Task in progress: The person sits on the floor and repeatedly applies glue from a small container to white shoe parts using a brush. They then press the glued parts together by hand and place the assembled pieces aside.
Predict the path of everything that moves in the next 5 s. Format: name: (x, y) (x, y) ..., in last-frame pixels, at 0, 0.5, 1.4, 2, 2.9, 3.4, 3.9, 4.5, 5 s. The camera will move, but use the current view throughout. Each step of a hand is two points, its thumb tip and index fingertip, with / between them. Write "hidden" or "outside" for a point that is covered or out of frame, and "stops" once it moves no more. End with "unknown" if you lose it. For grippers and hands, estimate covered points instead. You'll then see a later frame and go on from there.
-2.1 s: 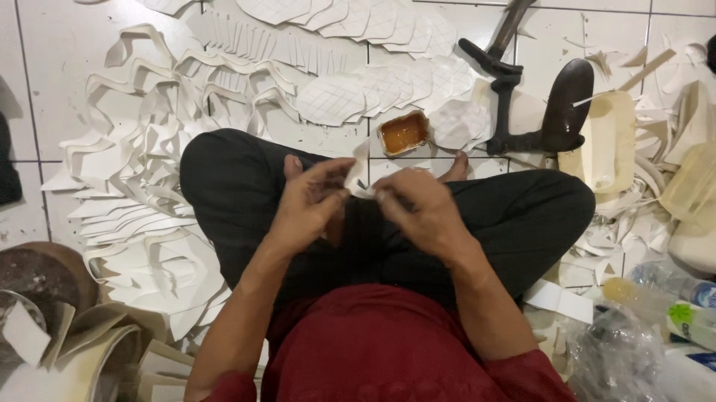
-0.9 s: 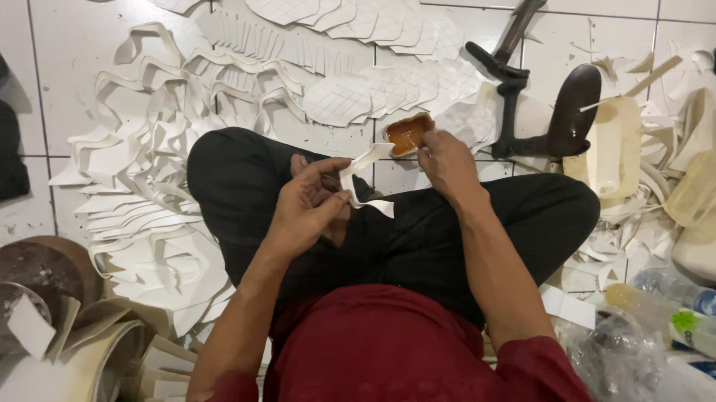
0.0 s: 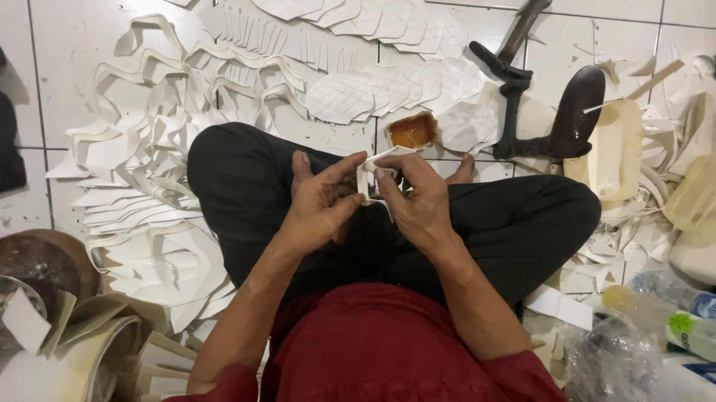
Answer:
small glue brush: (373, 168) (379, 165) (382, 165) (421, 141) (426, 142) (402, 160) (374, 190) (369, 181) (371, 178)
curved white shoe strip: (364, 179) (367, 181) (365, 179) (342, 176) (353, 184) (358, 182) (363, 184) stops
left hand: (362, 202)/(362, 158) (367, 205)/(370, 157) (363, 205)/(372, 161) (335, 192)/(330, 148) (355, 201)/(354, 173) (359, 196)/(361, 159) (363, 197)/(360, 145) (364, 192)/(363, 172) (360, 200)/(361, 165)
right hand: (375, 170)/(377, 162) (382, 170)/(380, 161) (390, 169)/(385, 163) (423, 145)/(422, 138) (426, 146)/(434, 148) (405, 164)/(402, 158) (368, 187)/(368, 182) (374, 180)/(370, 172) (374, 179)/(370, 171)

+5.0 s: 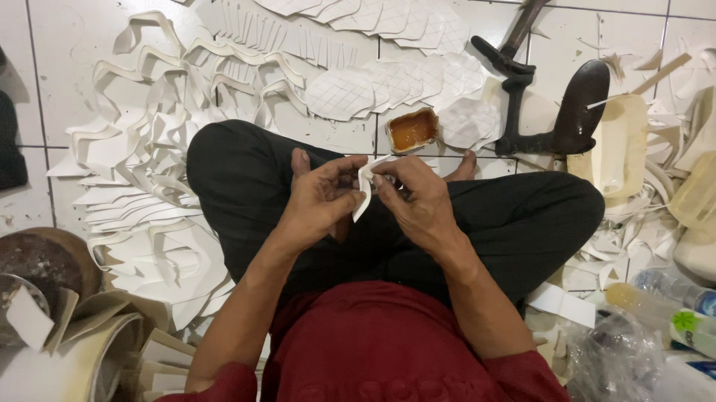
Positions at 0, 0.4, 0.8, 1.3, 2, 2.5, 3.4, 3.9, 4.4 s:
small glue brush: (370, 175) (373, 176) (374, 182) (383, 179) (411, 126) (419, 148) (367, 170) (361, 204) (377, 155)
curved white shoe strip: (365, 182) (367, 181) (367, 183) (359, 176) (351, 173) (355, 170) (364, 172) (363, 167) (368, 176)
left hand: (360, 198)/(361, 162) (365, 196)/(365, 154) (364, 194)/(366, 173) (354, 194)/(356, 159) (346, 194)/(346, 157) (351, 192)/(350, 150) (353, 195)/(359, 152) (350, 188)/(351, 145) (357, 198)/(362, 155)
right hand: (374, 176)/(370, 169) (377, 179)/(374, 174) (380, 183)/(377, 177) (386, 181)/(384, 172) (410, 126)/(414, 125) (414, 154)/(424, 157) (371, 173)/(369, 166) (364, 206)/(367, 204) (382, 155)/(380, 151)

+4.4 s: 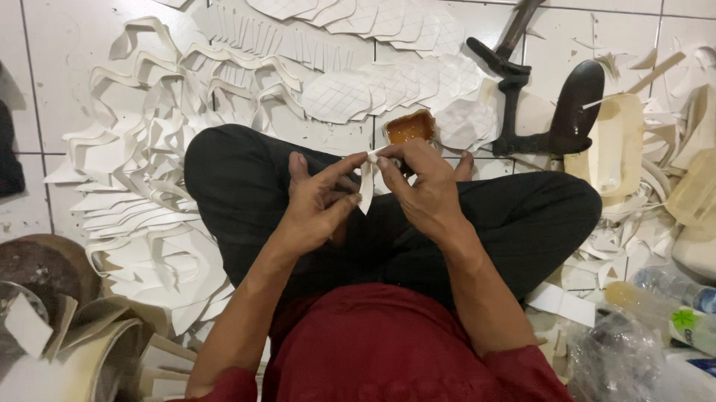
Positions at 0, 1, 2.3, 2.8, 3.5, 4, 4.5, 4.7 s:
small glue brush: (375, 159) (442, 156) (429, 161) stops
curved white shoe strip: (367, 179) (264, 157) (49, 235) (97, 256) (99, 258) (99, 258) (99, 258) hidden
left hand: (356, 201)/(360, 158) (262, 161)/(263, 135) (61, 243)/(38, 232) (95, 279)/(99, 264) (97, 289)/(81, 264) (53, 296)/(64, 286) (170, 314)/(154, 284) (140, 283)/(124, 258)
right hand: (381, 158)/(378, 154) (447, 159)/(448, 154) (438, 158)/(438, 158) stops

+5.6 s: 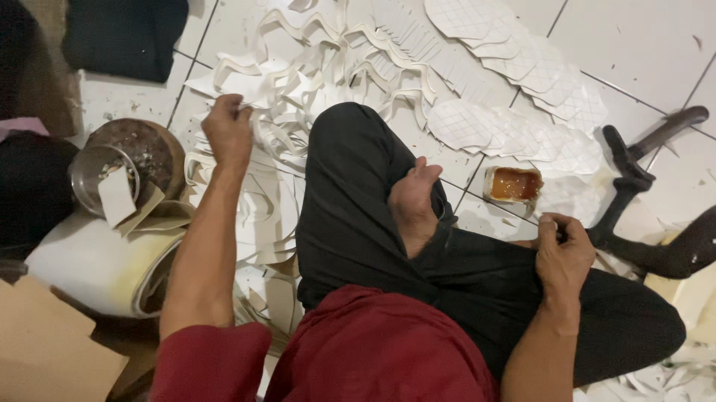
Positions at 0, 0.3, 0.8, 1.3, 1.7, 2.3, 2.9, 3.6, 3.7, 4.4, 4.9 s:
small glue brush: (539, 216) (543, 203) (529, 183) (514, 183) (531, 194) (522, 200) (527, 203) (552, 193) (561, 195) (559, 220) (537, 207)
curved white shoe strip: (248, 112) (229, 108) (377, 170) (398, 172) (419, 192) (395, 227) (399, 223) (466, 242) (490, 235) (512, 226) (509, 224)
curved white shoe strip: hidden hidden hidden hidden hidden (371, 254) (392, 260) (444, 261) (467, 255) (459, 257) (460, 255)
left hand: (248, 108)/(244, 98) (236, 105)/(230, 97) (352, 186)/(362, 187) (385, 188)/(391, 183) (408, 209)/(419, 205) (382, 270)/(376, 249) (373, 243)/(379, 234) (459, 241)/(464, 218) (489, 230)/(499, 214) (511, 234)/(525, 203) (504, 232)/(523, 195)
right hand: (548, 220)/(545, 219) (552, 206)/(554, 202) (530, 185)/(533, 184) (513, 181)/(518, 183) (532, 194)/(537, 195) (521, 201)/(523, 199) (527, 207)/(523, 213) (556, 195)/(549, 198) (570, 200)/(566, 192) (558, 224)/(561, 214) (544, 212)/(542, 206)

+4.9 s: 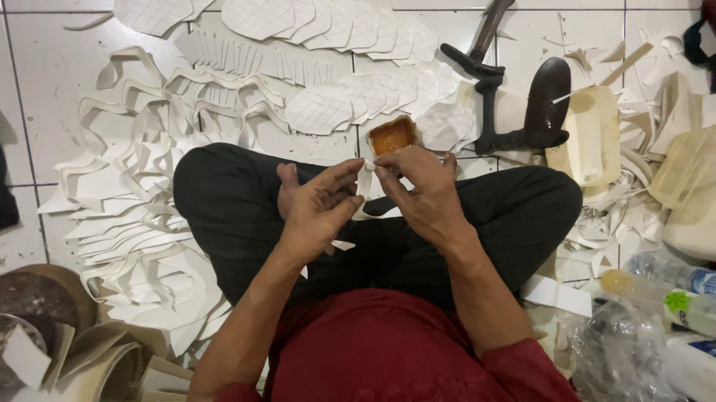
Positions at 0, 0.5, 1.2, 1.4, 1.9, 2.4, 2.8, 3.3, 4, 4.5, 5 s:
small glue brush: (371, 166) (370, 164) (395, 164) (409, 139) (400, 150) (350, 177) (352, 185) (349, 189) (350, 182) (354, 203) (397, 131)
curved white shoe strip: (362, 192) (362, 191) (343, 192) (335, 197) (337, 195) (345, 188) (347, 187) (347, 191) (348, 185) (341, 187) (320, 191)
curved white shoe strip: (336, 242) (337, 243) (326, 234) (319, 228) (327, 235) (327, 240) (327, 241) (318, 231) (325, 239) (321, 230) (316, 227)
left hand: (362, 201)/(359, 161) (364, 197)/(361, 160) (337, 194)/(333, 153) (329, 201)/(329, 174) (336, 207)/(335, 179) (341, 207)/(340, 169) (342, 210)/(345, 171) (341, 194)/(343, 181) (346, 194)/(337, 169) (332, 191)/(326, 168) (318, 203)/(314, 174)
right hand: (379, 168)/(376, 163) (375, 169)/(373, 162) (395, 167)/(393, 159) (410, 139)/(412, 136) (399, 147)/(408, 154) (355, 180)/(352, 174) (354, 191)/(352, 181) (354, 188)/(353, 183) (355, 181)/(353, 176) (358, 204)/(354, 199) (397, 132)/(399, 132)

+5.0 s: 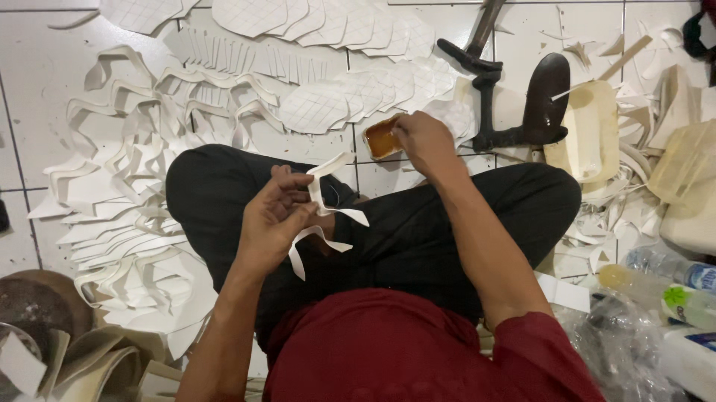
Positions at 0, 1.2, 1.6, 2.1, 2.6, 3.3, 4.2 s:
small glue brush: (394, 128) (388, 149) (345, 188) (346, 195) (346, 182) (349, 193) (355, 193)
curved white shoe strip: (317, 193) (334, 179) (339, 181) (341, 182) (344, 188) stops
curved white shoe strip: (313, 230) (316, 232) (320, 239) (319, 236) (316, 233) (324, 240) (326, 243)
left hand: (315, 206)/(310, 176) (333, 199)/(328, 167) (340, 207)/(336, 167) (337, 208)/(340, 171) (340, 200)/(337, 172) (341, 201)/(341, 173) (342, 205)/(343, 171)
right hand: (394, 130)/(396, 129) (393, 148)/(392, 148) (346, 189)/(344, 182) (348, 194)/(346, 186) (352, 179)/(348, 178) (353, 199)/(351, 194) (356, 199)/(358, 194)

